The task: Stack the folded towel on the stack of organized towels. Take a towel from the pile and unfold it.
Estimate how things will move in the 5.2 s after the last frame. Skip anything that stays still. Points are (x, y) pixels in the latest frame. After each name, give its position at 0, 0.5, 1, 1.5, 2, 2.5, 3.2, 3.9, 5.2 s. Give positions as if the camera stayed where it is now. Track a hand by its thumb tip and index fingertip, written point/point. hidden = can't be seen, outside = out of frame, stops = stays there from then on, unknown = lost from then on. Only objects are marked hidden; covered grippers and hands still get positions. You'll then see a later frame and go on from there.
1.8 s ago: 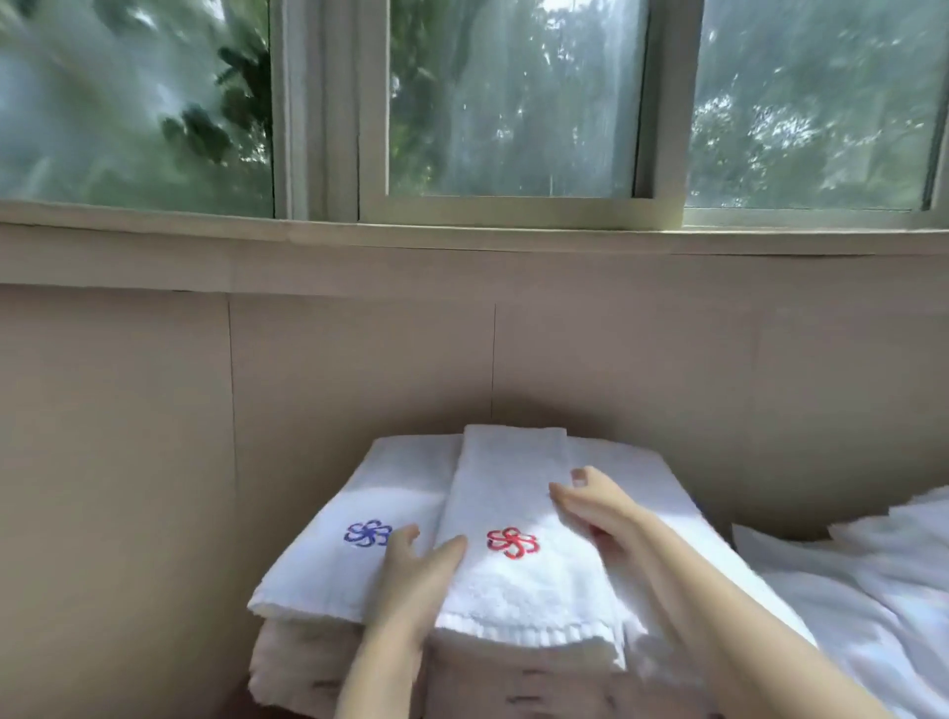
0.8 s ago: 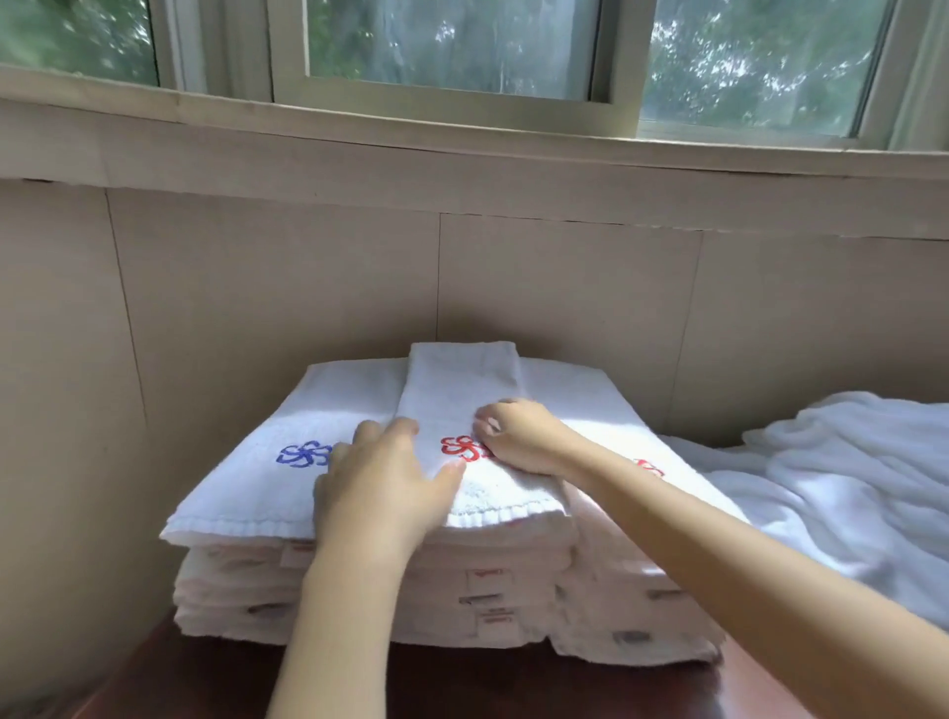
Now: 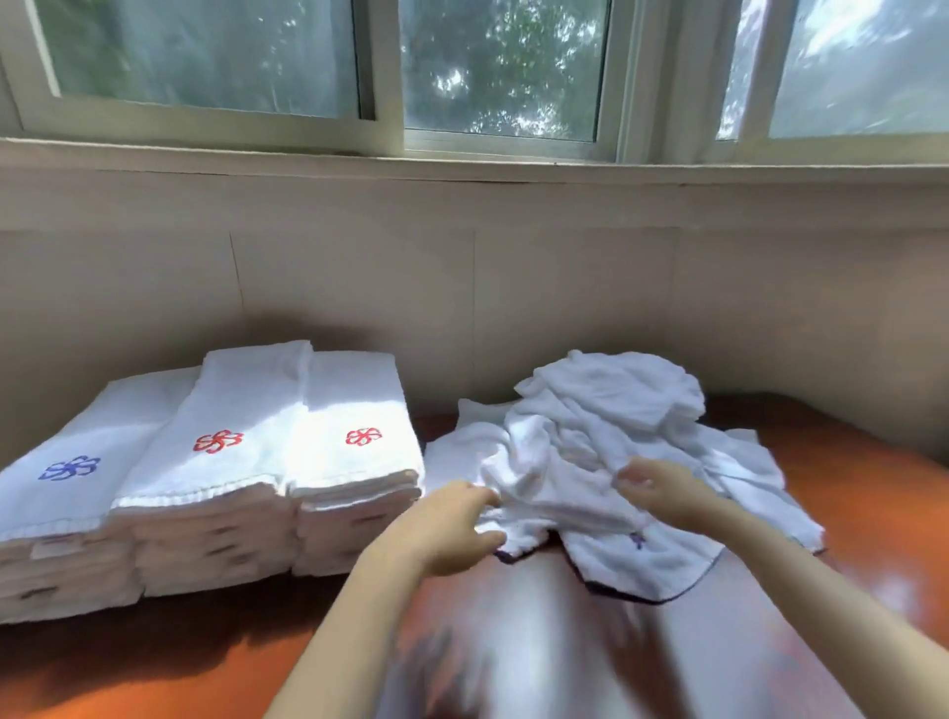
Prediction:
white towel with red flower: (608, 408) (611, 411) (619, 441) (562, 628) (534, 664) (521, 661) (508, 645) (414, 656) (280, 713)
left hand: (502, 529)/(502, 494) (619, 493)/(617, 452) (611, 472)/(605, 483) (400, 707)/(392, 702) outside/(535, 650) outside (313, 697)/(363, 689) outside/(10, 688) outside
right hand: (618, 488)/(609, 478) (666, 421)/(653, 408) (614, 528)/(625, 549) (622, 625)/(624, 587) (506, 700)/(467, 644) (591, 667)/(570, 674) (527, 685)/(495, 660) (466, 633)/(471, 603) outside/(558, 655)

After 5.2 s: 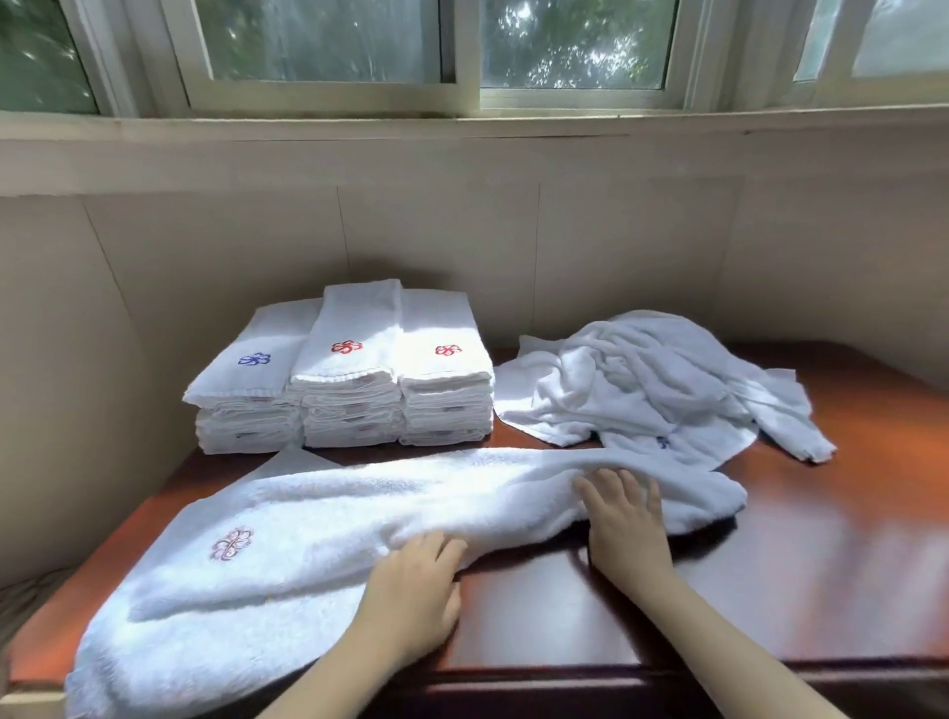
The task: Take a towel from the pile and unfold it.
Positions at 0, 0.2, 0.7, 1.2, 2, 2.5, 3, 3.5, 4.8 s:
white towel with red flower: (393, 526) (394, 508) (401, 544) (434, 540) (511, 614) (493, 591) (516, 548) (498, 554) (483, 590)
left hand: (457, 631)/(458, 593) (425, 556)/(447, 535) (514, 570)/(528, 555) (543, 531)/(539, 546) (513, 520)/(511, 529) (304, 499)/(316, 483) (263, 458)/(273, 442) (242, 516)/(256, 489) (554, 503)/(554, 496)
right hand: (605, 556)/(587, 502) (606, 500)/(597, 486) (612, 487)/(623, 502) (679, 542)/(669, 522) outside (609, 486)/(611, 476) (608, 432)/(602, 427) (605, 497)/(603, 487) (699, 516)/(695, 488)

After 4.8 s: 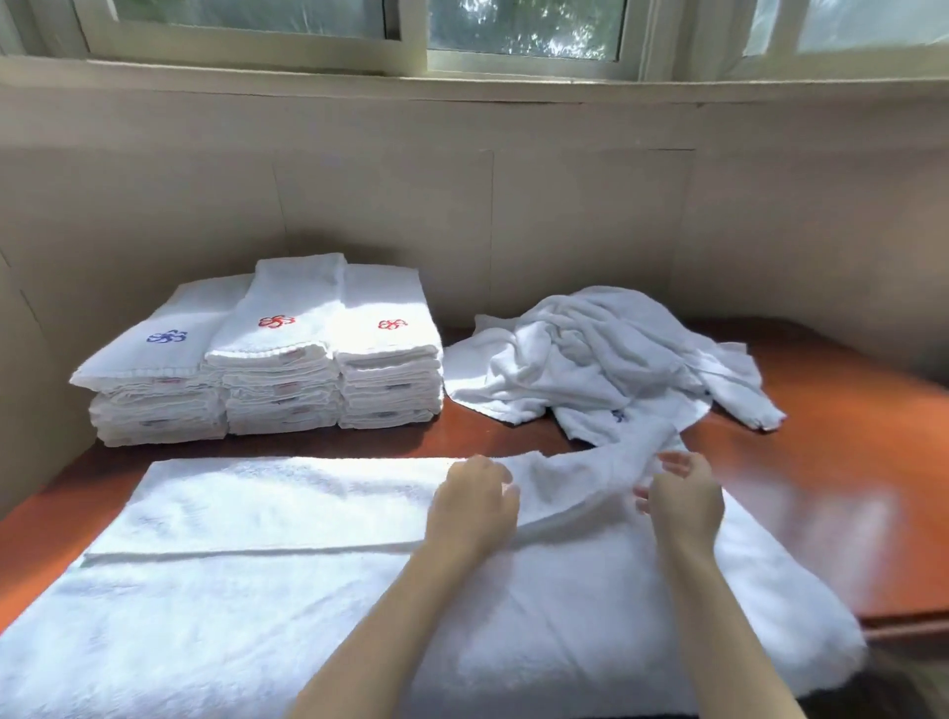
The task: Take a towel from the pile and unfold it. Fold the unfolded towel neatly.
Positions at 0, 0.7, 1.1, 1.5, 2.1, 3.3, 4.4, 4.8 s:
white towel with red flower: (430, 578) (459, 546) (470, 558) (474, 557) (463, 561) (477, 542) (416, 481) (425, 483)
left hand: (506, 480)/(507, 473) (610, 522)/(640, 522) (526, 492)/(508, 456) (521, 495)/(498, 454) (442, 496)/(415, 461) (246, 648)/(234, 645) (167, 442)/(154, 459) (204, 443)/(206, 419)
right hand: (656, 486)/(653, 458) (668, 424)/(672, 440) (750, 483)/(737, 444) (790, 503)/(755, 457) (556, 474)/(590, 455) (352, 624)/(326, 614) (487, 430)/(487, 443) (468, 430)/(480, 428)

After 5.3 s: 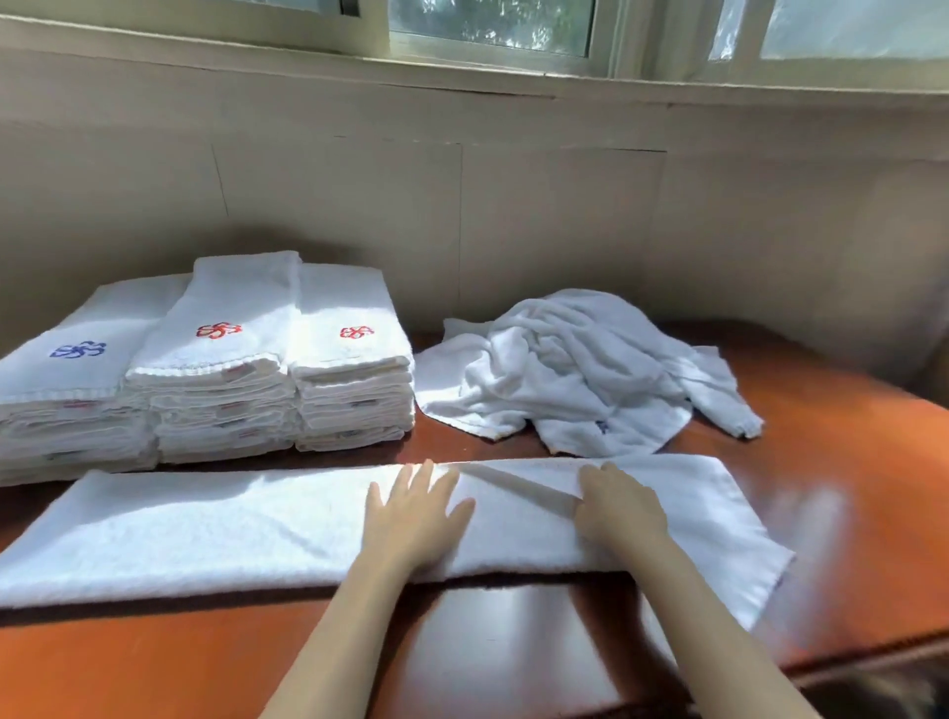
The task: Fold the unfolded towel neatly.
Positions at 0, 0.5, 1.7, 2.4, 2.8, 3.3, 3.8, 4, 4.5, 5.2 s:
white towel with red flower: (408, 522) (420, 572) (443, 565) (425, 568) (483, 572) (569, 547) (620, 571) (621, 578) (603, 577) (598, 622)
left hand: (464, 498)/(449, 465) (478, 502)/(487, 486) (459, 493)/(464, 494) (148, 491)/(138, 473) (372, 534)/(385, 547) (401, 513)/(404, 481) (510, 538)/(454, 471) (519, 541)/(448, 487) (524, 574)/(486, 529) (502, 546)/(442, 475)
right hand: (589, 492)/(584, 485) (751, 580)/(728, 572) (485, 531)/(490, 530) (343, 563)/(359, 513) (460, 477)/(458, 489) (676, 494)/(664, 481) (786, 543)/(772, 544) (807, 566)/(801, 574) (813, 547)/(856, 544) (557, 533)/(567, 498)

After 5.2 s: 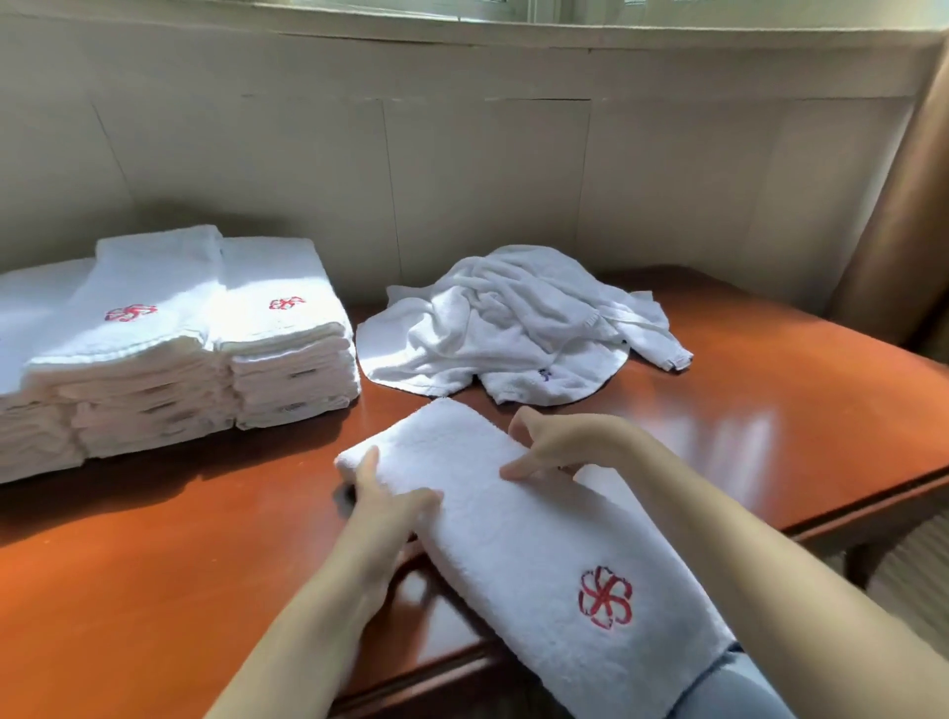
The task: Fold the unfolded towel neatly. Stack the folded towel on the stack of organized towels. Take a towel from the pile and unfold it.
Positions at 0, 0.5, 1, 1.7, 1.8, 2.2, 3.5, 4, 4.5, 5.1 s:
white towel with red flower: (541, 549) (450, 513) (269, 227) (281, 278) (281, 279) (272, 279) stops
white towel with red flower: hidden hidden hidden hidden hidden hidden hidden (501, 308) (512, 312) (506, 409)
left hand: (444, 491)/(383, 434) (375, 467)/(371, 397) (168, 138)/(150, 76) (258, 284)/(222, 253) (257, 288)/(228, 265) (226, 268)/(216, 264) (249, 292)/(235, 287) (455, 402)/(452, 365) (530, 352)/(533, 299) (418, 454)/(435, 415)
right hand: (499, 474)/(508, 442) (465, 455)/(435, 396) (303, 166)/(269, 102) (320, 270)/(303, 243) (319, 270)/(307, 248) (234, 272)/(237, 262) (282, 407)/(268, 412) (526, 396)/(527, 368) (571, 325)/(562, 316) (551, 440)/(537, 406)

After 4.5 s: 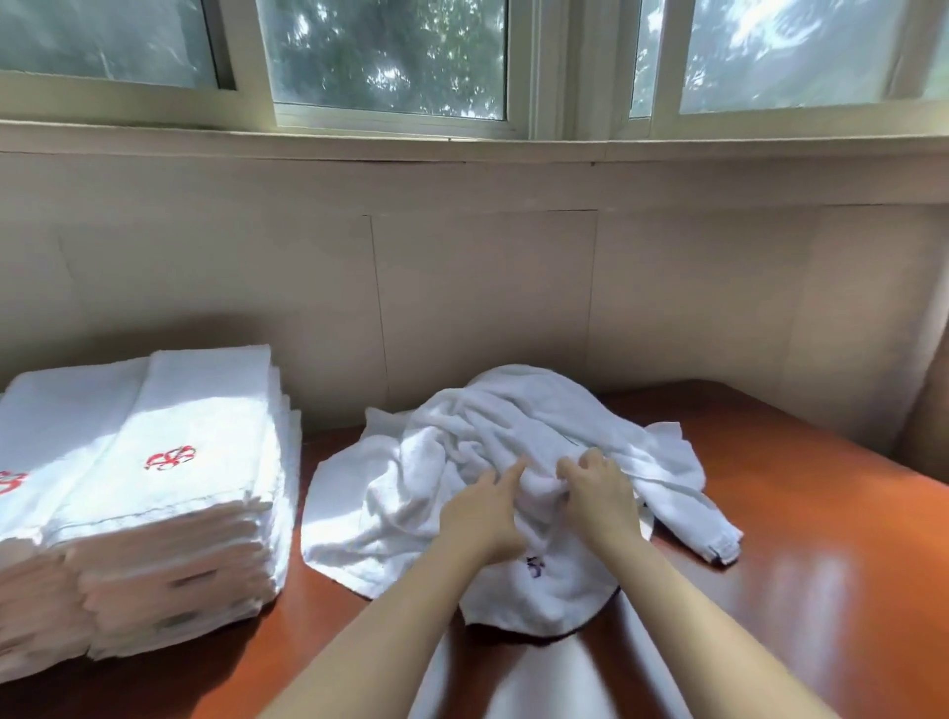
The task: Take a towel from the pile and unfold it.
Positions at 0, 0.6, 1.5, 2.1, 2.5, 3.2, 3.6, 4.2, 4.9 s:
white towel with red flower: (497, 467) (467, 652) outside outside outside outside outside outside outside
left hand: (518, 528)/(525, 451) outside/(375, 636) outside outside outside outside outside outside outside
right hand: (575, 484)/(563, 470) outside/(513, 653) outside outside outside outside (442, 686)/(455, 637) outside/(915, 672) outside

